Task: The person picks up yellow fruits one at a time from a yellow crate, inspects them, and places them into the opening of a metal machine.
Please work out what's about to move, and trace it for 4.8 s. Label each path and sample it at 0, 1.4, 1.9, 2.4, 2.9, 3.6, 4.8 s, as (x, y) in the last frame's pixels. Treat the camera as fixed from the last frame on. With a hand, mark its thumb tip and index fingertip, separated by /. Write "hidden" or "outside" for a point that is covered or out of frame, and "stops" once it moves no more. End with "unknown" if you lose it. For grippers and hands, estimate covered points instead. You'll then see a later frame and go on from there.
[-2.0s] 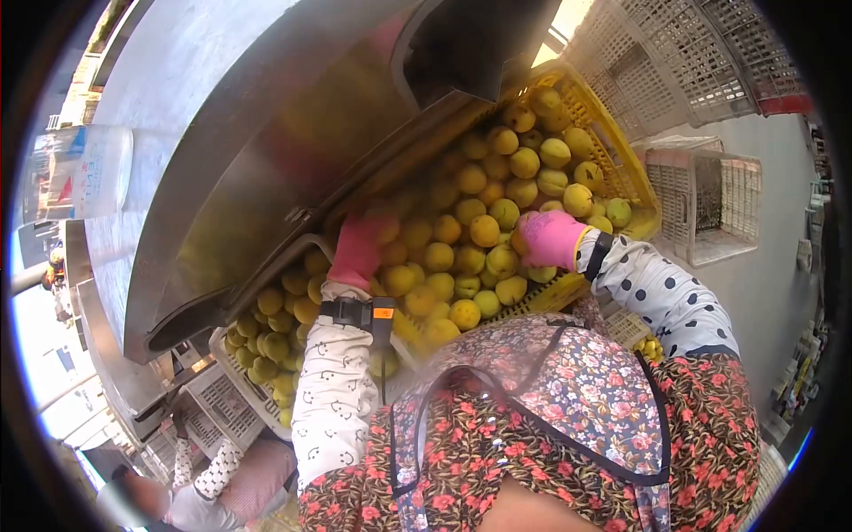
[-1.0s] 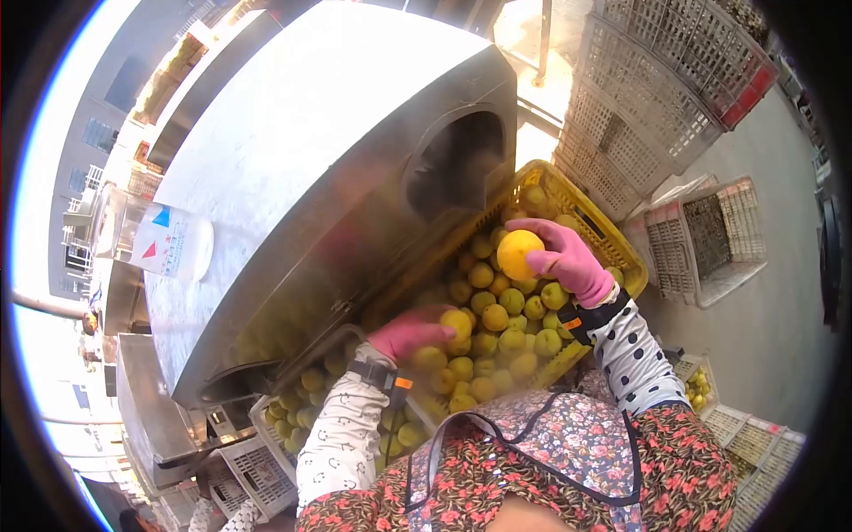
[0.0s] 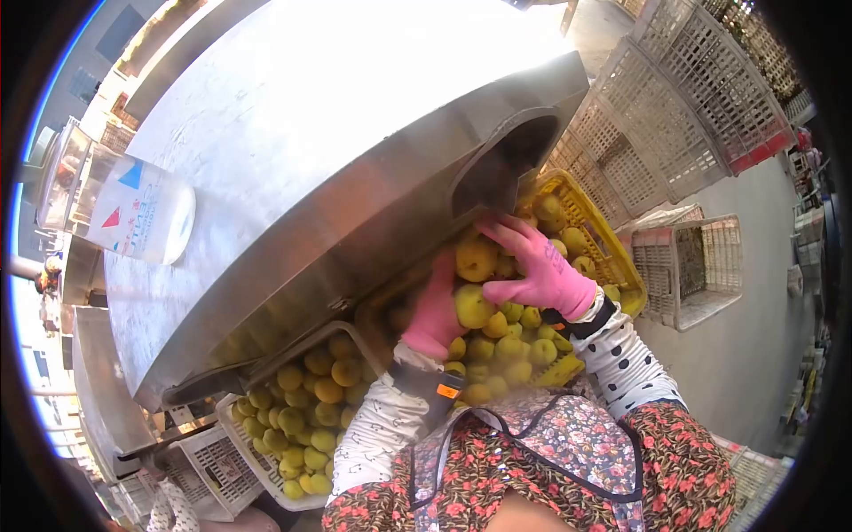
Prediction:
yellow peach: hidden hidden hidden (502, 318) (478, 266) (496, 180) hidden
left hand: (447, 245)/(488, 252) (480, 315)/(474, 305) (495, 347)/(503, 320) (490, 270)/(528, 278) (493, 271)/(486, 255) (462, 262)/(472, 253) (512, 308)/(503, 286)
right hand: (487, 285)/(483, 222) (476, 181)/(489, 161) (509, 258)/(502, 235) (513, 308)/(515, 251) (472, 201)/(493, 158) (484, 196)/(502, 163) (495, 219)/(518, 178)

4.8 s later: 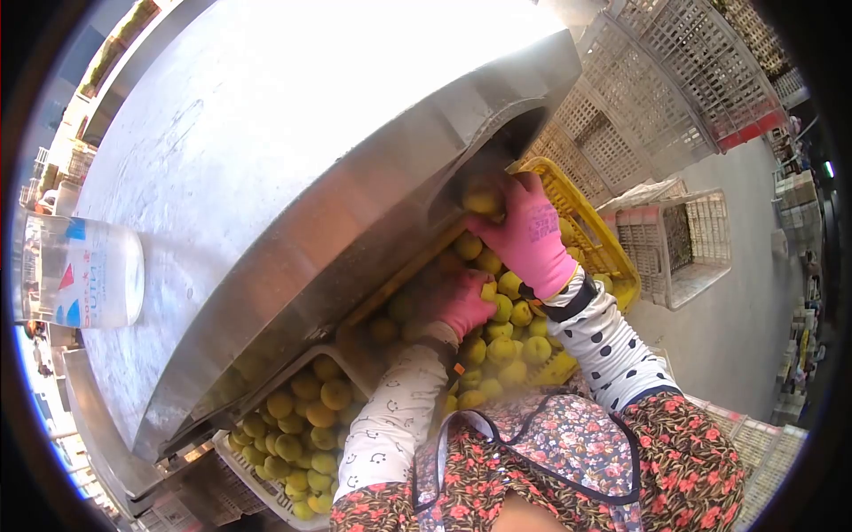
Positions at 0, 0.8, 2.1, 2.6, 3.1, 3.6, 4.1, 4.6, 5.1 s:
yellow peach: hidden hidden (454, 273) (470, 222) hidden hidden hidden hidden hidden
yellow peach: hidden hidden hidden hidden (509, 253) (491, 282) hidden hidden hidden
yellow-green peach: hidden hidden hidden hidden hidden hidden hidden (490, 284) (473, 193)
left hand: (496, 302)/(485, 279) (477, 320)/(464, 309) (468, 278)/(454, 255) (429, 249)/(458, 241) (459, 324)/(442, 302) (474, 266)/(498, 253) (460, 336)/(445, 310) (469, 363)/(461, 327) (476, 363)/(461, 332)
right hand: (470, 217)/(492, 171) (515, 215)/(521, 176) (452, 185)/(468, 140) (461, 245)/(475, 191) (504, 244)/(509, 221) (488, 311)/(484, 244) (472, 205)/(485, 179) (497, 307)/(481, 266) (468, 214)/(476, 173)

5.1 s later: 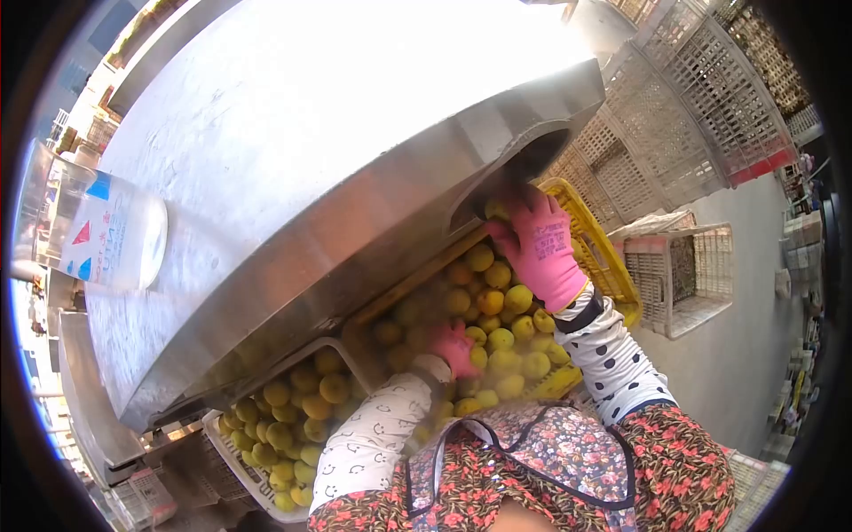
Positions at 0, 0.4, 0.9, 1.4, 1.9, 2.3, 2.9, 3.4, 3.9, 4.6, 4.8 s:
yellow peach: hidden hidden hidden (472, 290) (502, 272) hidden hidden hidden hidden hidden hidden
orange-yellow peach: hidden hidden hidden (476, 316) (500, 315) (469, 288) (475, 182) hidden hidden hidden hidden
yellow peach: hidden hidden hidden hidden hidden hidden hidden hidden (476, 335) (465, 289) (487, 269)
left hand: (479, 376)/(466, 344) (475, 378)/(467, 346) (479, 374)/(470, 345) (470, 306)/(476, 295) (480, 265)/(510, 270) (468, 292)/(461, 267) (453, 300)/(446, 282) (461, 350)/(461, 325) (478, 319)/(496, 314) (466, 289)/(463, 274) (473, 285)/(476, 261)
right hand: (491, 228)/(503, 189) (516, 213)/(532, 178) (522, 306)/(526, 259) (476, 172)/(507, 140) (492, 295)/(511, 236) (476, 205)/(512, 156) (467, 194)/(484, 162) (487, 312)/(487, 296) (502, 335)/(497, 281) (478, 228)/(502, 171) (478, 294)/(492, 237)

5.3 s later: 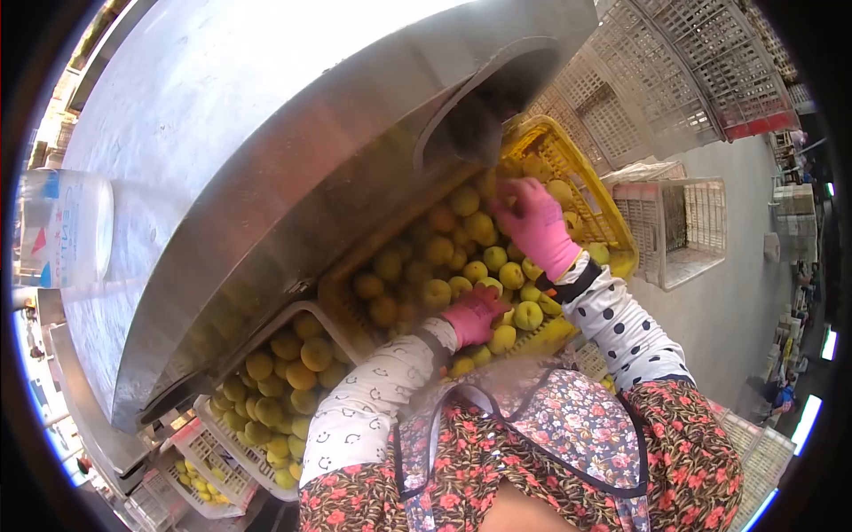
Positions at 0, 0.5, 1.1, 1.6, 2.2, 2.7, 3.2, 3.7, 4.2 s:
yellow peach: hidden (504, 213) (481, 138) hidden hidden hidden hidden hidden hidden
yellow peach: hidden hidden hidden hidden (455, 262) (438, 237) (443, 218) (488, 157) hidden
orange-yellow peach: hidden hidden hidden hidden (449, 306) (462, 290) (459, 267) (472, 267) (442, 232)
yellow peach: hidden hidden hidden hidden hidden (472, 229) (462, 118) hidden hidden
left hand: (490, 333)/(507, 309) (460, 260)/(441, 241) (462, 270)/(451, 249) (459, 331)/(453, 299) (456, 274)/(460, 259) (429, 246)/(463, 216) (474, 250)/(460, 212) (454, 217)/(489, 223) (445, 229)/(442, 214)
right hand: (491, 209)/(501, 183) (505, 235)/(497, 188) (465, 155)/(485, 109) (471, 263)/(480, 237) (483, 167)/(503, 129) (470, 261)/(472, 202) (457, 152)/(479, 104) (472, 178)/(500, 124) (452, 159)/(482, 103)

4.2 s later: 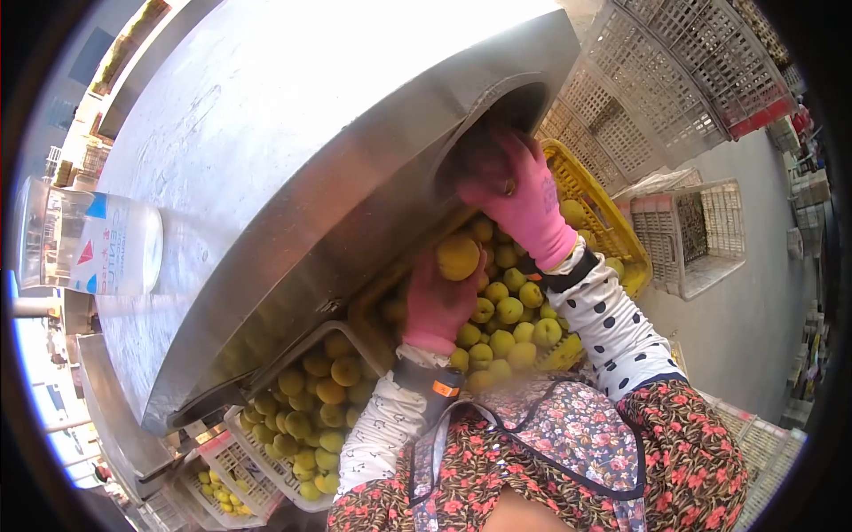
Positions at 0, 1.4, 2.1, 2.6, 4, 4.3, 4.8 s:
orange-yellow peach: hidden hidden hidden hidden (489, 177) (470, 119) hidden
yellow peach: hidden hidden hidden hidden (463, 264) (455, 254) (503, 233)
yellow-green peach: hidden hidden hidden hidden (469, 307) (461, 295) (495, 290)
left hand: (460, 254)/(459, 240) (441, 303)/(433, 286) (448, 313)/(439, 282) (438, 314)/(436, 295) (456, 266)/(468, 253) (442, 257)/(459, 247) (489, 235)/(506, 229)
right hand: (460, 191)/(484, 137) (460, 260)/(466, 230) (450, 145)/(473, 110) (477, 273)/(471, 266) (479, 188)/(495, 162) (473, 188)/(502, 136) (498, 264)/(506, 201)

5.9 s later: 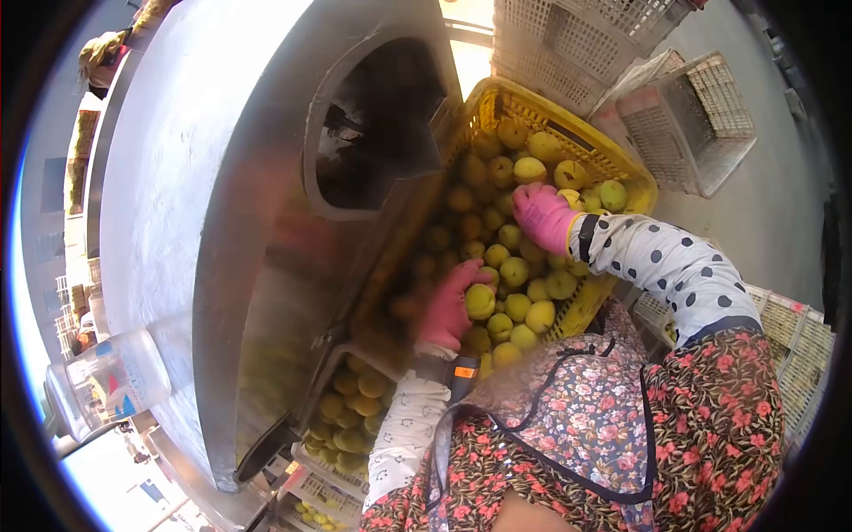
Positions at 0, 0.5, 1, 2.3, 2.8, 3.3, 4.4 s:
yellow-green peach: (481, 301) hidden hidden (444, 296) (458, 297) (453, 286) (417, 232)
orange-yellow peach: hidden hidden hidden (428, 237) (436, 234) (410, 178) hidden
left hand: (483, 288)/(478, 265) (484, 245)/(459, 240) (481, 234)/(463, 231) (396, 243)/(449, 230) (478, 260)/(477, 235) (410, 230)/(463, 234) (429, 256)/(410, 232)
right hand: (520, 211)/(524, 199) (543, 221)/(532, 207) (511, 223)/(503, 191) (446, 263)/(412, 180) (434, 270)/(425, 199) (406, 208)/(413, 142) (418, 260)/(419, 192)

